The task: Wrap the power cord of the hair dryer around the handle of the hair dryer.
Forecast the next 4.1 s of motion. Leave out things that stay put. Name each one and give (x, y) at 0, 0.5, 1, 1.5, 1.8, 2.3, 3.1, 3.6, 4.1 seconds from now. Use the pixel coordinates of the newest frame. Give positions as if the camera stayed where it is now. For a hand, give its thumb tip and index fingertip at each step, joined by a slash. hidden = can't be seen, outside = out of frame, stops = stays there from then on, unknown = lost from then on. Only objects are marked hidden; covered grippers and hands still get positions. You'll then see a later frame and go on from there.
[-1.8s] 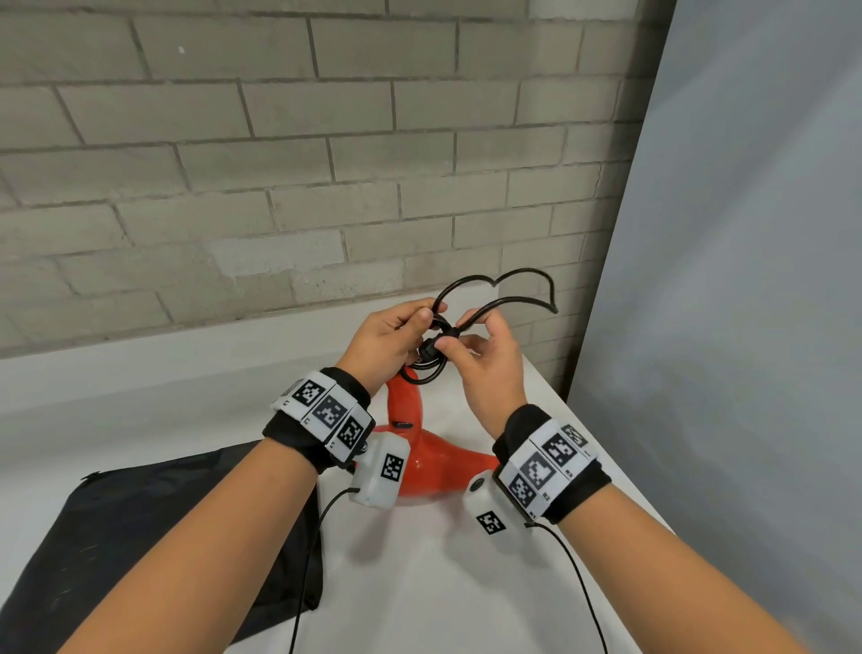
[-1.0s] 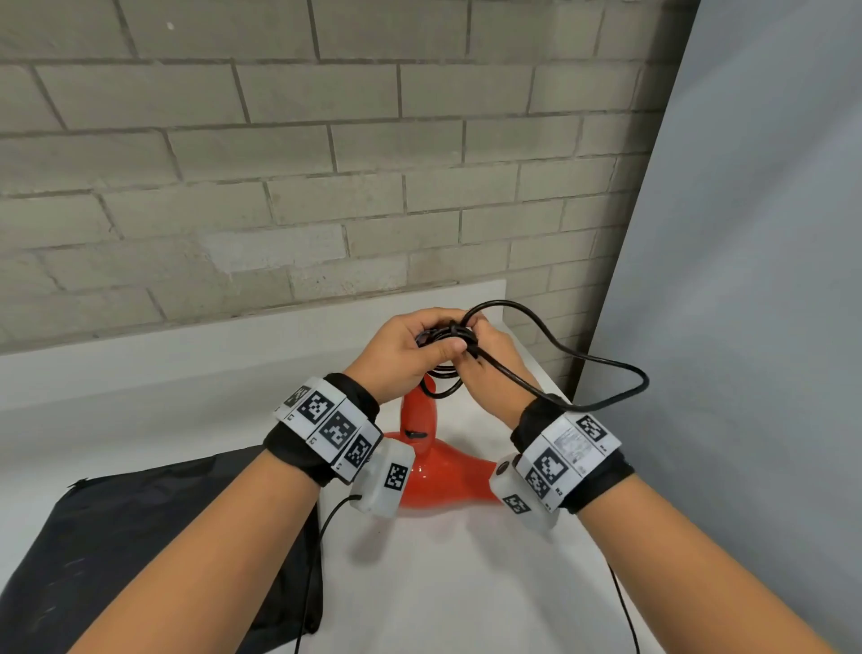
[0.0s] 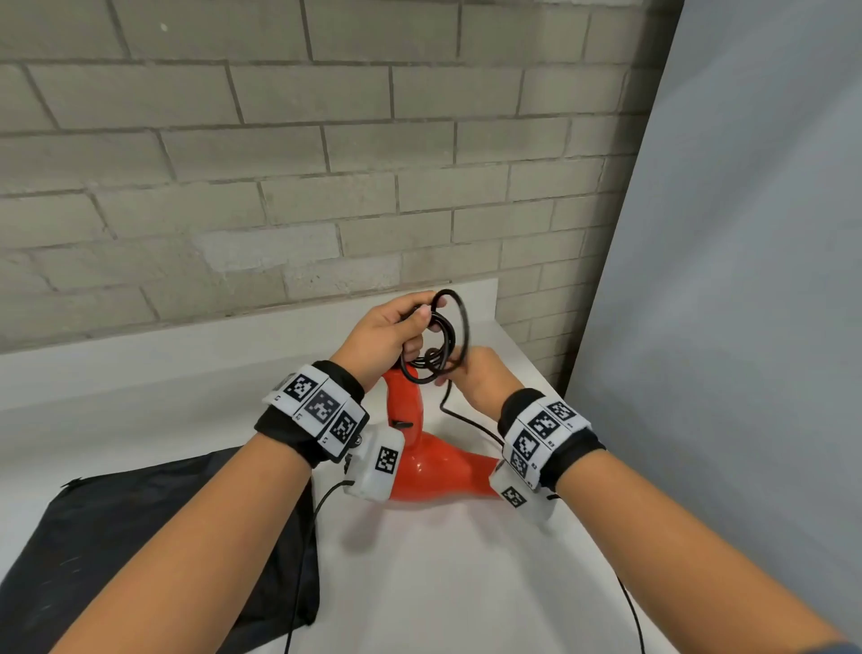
black power cord: (431, 340) (421, 343) (423, 349) (432, 343) (433, 341) (428, 344) (447, 348) (419, 338) (437, 342)
left hand: (427, 309)/(448, 302) (417, 305)/(433, 304) (425, 320)/(440, 314) (432, 320)/(449, 312) (431, 319)/(447, 308) (425, 321)/(444, 312) (448, 325)/(466, 313) (406, 306)/(426, 293) (423, 311)/(443, 284)
right hand: (436, 368)/(433, 380) (433, 373)/(418, 349) (468, 286)/(457, 299) (501, 340)/(505, 316) (531, 458)/(556, 458) (520, 395)/(518, 392) (455, 335)/(467, 319) (515, 406)/(512, 419) (427, 378)/(407, 350)

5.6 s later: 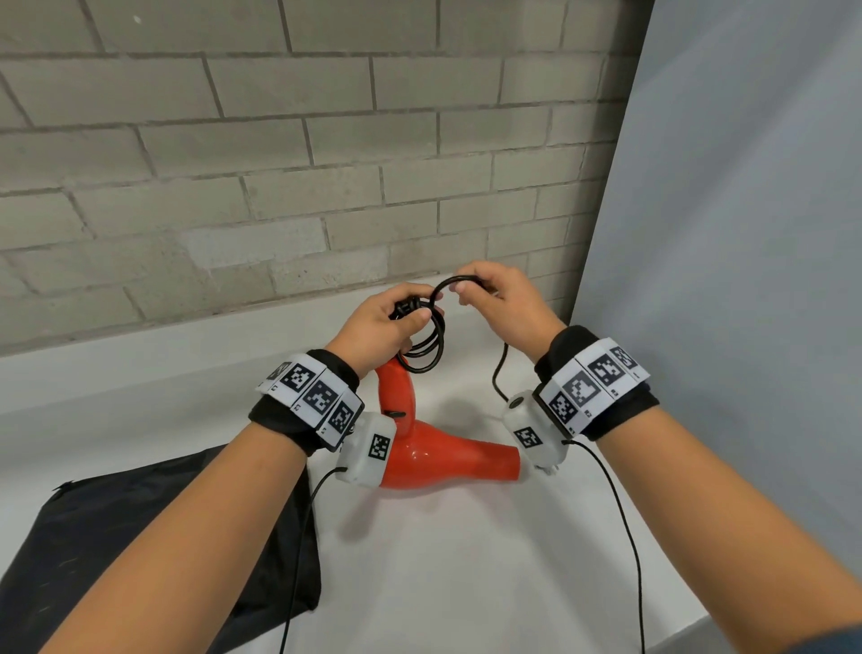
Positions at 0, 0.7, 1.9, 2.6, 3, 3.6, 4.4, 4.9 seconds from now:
black power cord: (422, 332) (423, 329) (435, 333) (417, 330) (429, 335) (419, 332) (434, 346) (423, 309)
left hand: (428, 309)/(442, 293) (425, 306)/(438, 297) (439, 307)/(451, 302) (415, 296)/(432, 293) (428, 300)/(448, 299) (427, 315)/(436, 302) (450, 325)/(465, 311) (425, 283)/(436, 272)
right hand: (457, 282)/(447, 286) (543, 421)/(527, 421) (443, 318)/(446, 316) (536, 421)/(534, 416) (424, 366)/(414, 362) (480, 303)/(471, 318) (480, 258)/(472, 264) (525, 380)/(527, 388)

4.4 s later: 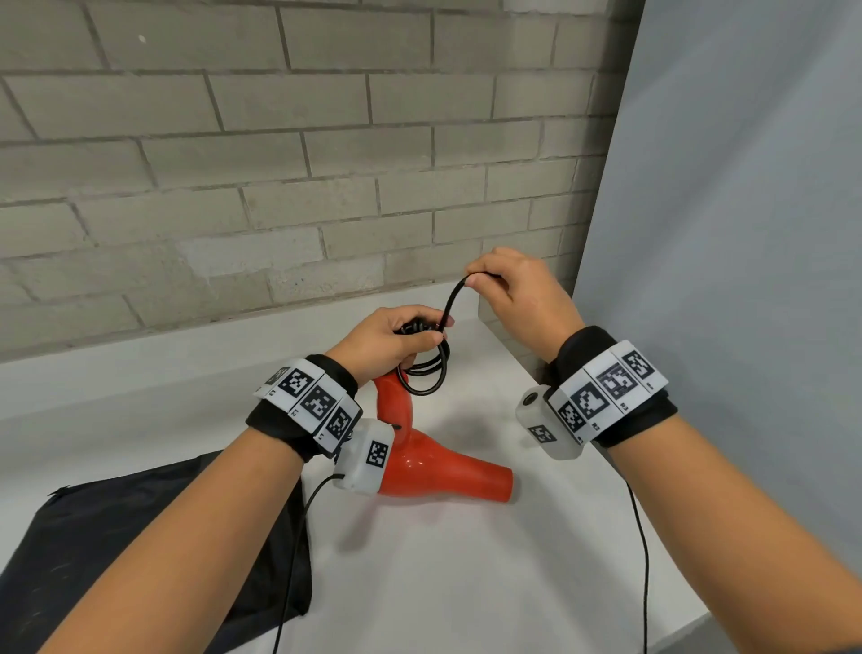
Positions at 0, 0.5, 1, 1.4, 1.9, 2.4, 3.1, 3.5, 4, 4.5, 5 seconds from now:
black power cord: (424, 353) (415, 317) (419, 319) (423, 317) (432, 327) (438, 325) (429, 345) (433, 349) (442, 345) (430, 332) (426, 332)
left hand: (440, 333)/(455, 320) (416, 292)/(426, 282) (407, 283)/(424, 281) (405, 283)/(421, 277) (410, 283)/(439, 302) (422, 290)/(434, 285) (425, 306)/(429, 306) (438, 323)/(442, 307) (456, 326)/(465, 317) (437, 305)/(443, 299) (424, 296)/(431, 299)
right hand: (469, 268)/(461, 274) (516, 387)/(517, 395) (523, 391)/(517, 394) (444, 314)/(456, 305) (429, 327)/(430, 306) (457, 378)/(439, 354) (482, 351)/(467, 361) (464, 342)/(461, 355) (488, 283)/(481, 303) (521, 402)/(518, 413) (493, 345)/(492, 330)

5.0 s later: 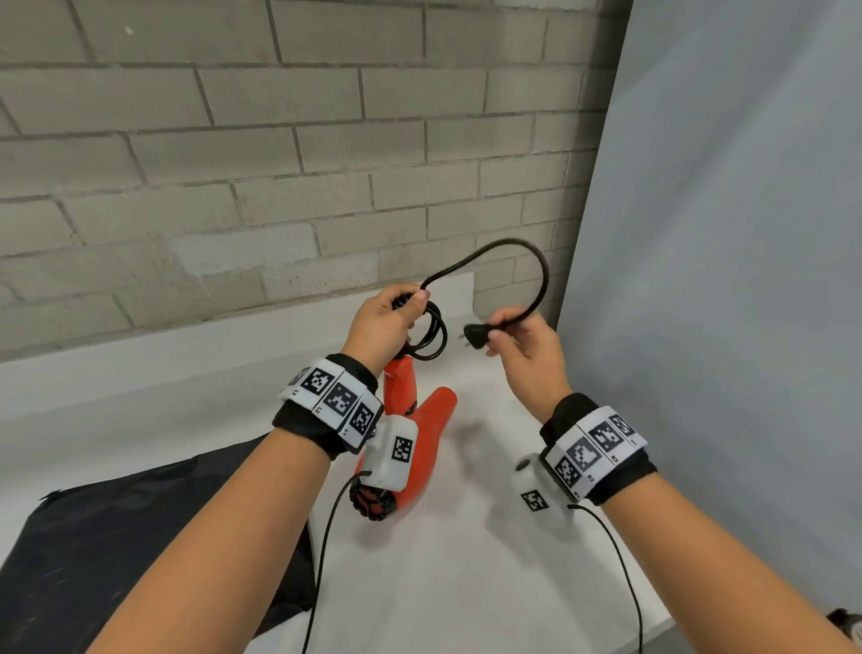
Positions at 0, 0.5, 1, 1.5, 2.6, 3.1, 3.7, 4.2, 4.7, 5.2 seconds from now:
black power cord: (424, 325) (457, 338) (434, 335) (432, 337) (432, 345) (437, 340) (429, 317) (431, 311) (449, 311) (448, 301)
left hand: (422, 289)/(429, 292) (457, 305)/(469, 307) (419, 294)/(438, 297) (435, 303)/(446, 303) (442, 318)/(441, 313) (450, 317)/(459, 309) (414, 286)/(433, 285) (415, 281)/(441, 284) (430, 281)/(459, 285) (427, 262)/(453, 285)
right hand: (491, 337)/(491, 321) (454, 321)/(462, 307) (489, 406)/(489, 417) (442, 341)/(424, 342) (466, 311)/(455, 314) (482, 300)/(470, 302) (511, 351)/(507, 364) (450, 305)/(452, 301) (455, 309)/(464, 288) (453, 324)/(452, 313)

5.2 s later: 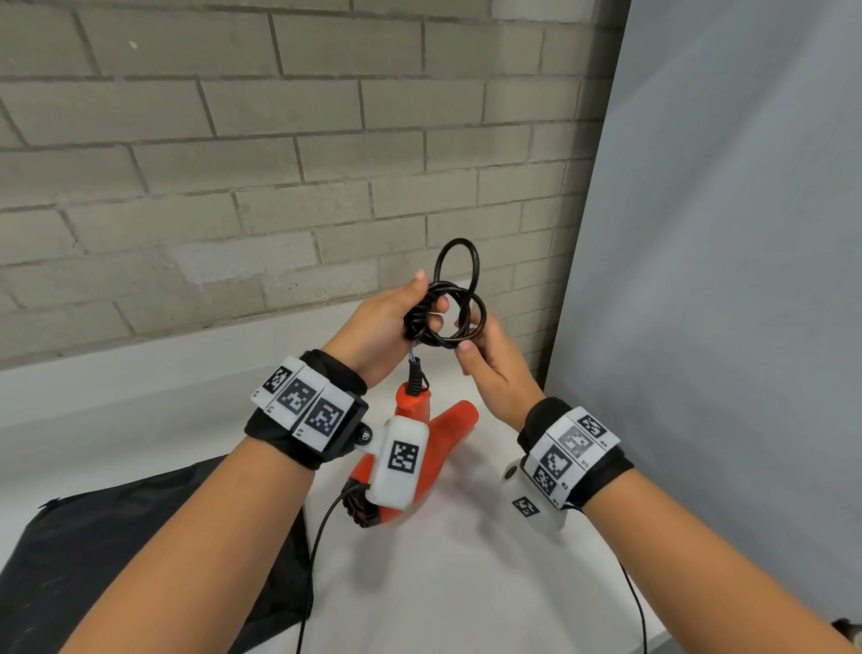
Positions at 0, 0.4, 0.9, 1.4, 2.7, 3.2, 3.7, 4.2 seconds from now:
black power cord: (446, 309) (448, 319) (447, 322) (449, 343) (443, 317) (452, 328) (443, 327) (460, 336)
left hand: (425, 270)/(451, 294) (435, 284)/(464, 282) (442, 267)/(453, 289) (457, 318)/(470, 312) (429, 285)/(443, 287) (448, 292)/(471, 298) (436, 278)/(457, 290) (463, 304)/(469, 304)
right hand: (451, 332)/(451, 321) (491, 351)/(460, 341) (467, 334)/(443, 329) (506, 278)/(492, 283) (492, 285)/(488, 281) (453, 331)/(463, 330) (467, 338)/(457, 344) (503, 283)/(499, 286)

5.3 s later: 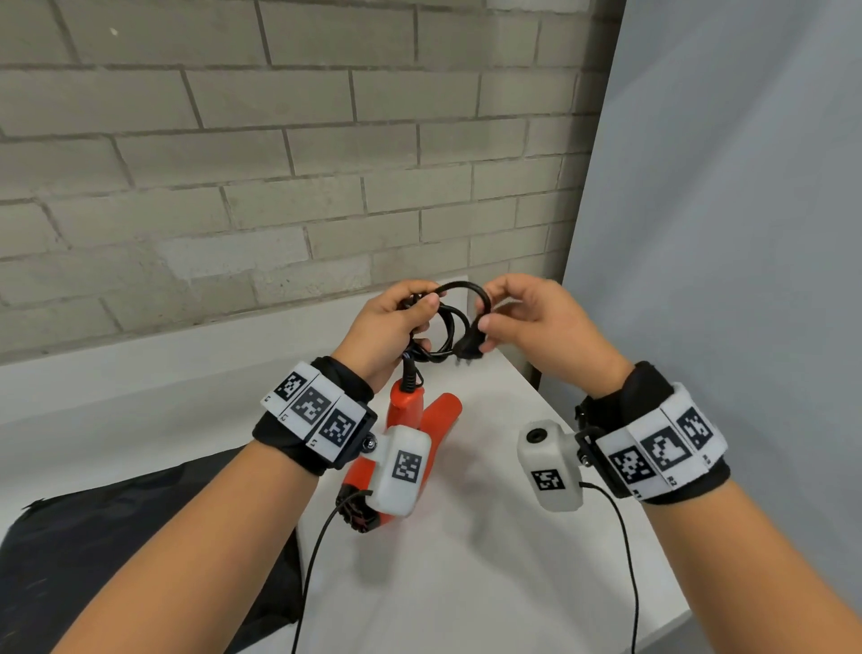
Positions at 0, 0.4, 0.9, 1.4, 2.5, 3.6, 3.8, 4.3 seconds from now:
black power cord: (443, 324) (443, 331) (442, 350) (448, 347) (445, 339) (447, 337) (448, 337) (444, 329)
left hand: (436, 296)/(446, 289) (446, 294)/(467, 294) (463, 296)/(473, 315) (465, 313)/(466, 312) (443, 303)/(455, 301) (439, 291)/(462, 298) (439, 291)/(464, 298) (456, 330)/(460, 293)
right hand: (476, 320)/(475, 311) (448, 336)/(465, 334) (442, 350)/(428, 314) (467, 331)/(455, 343) (480, 328)/(450, 312) (449, 336)/(449, 288) (453, 341)/(450, 291) (456, 324)/(457, 295)

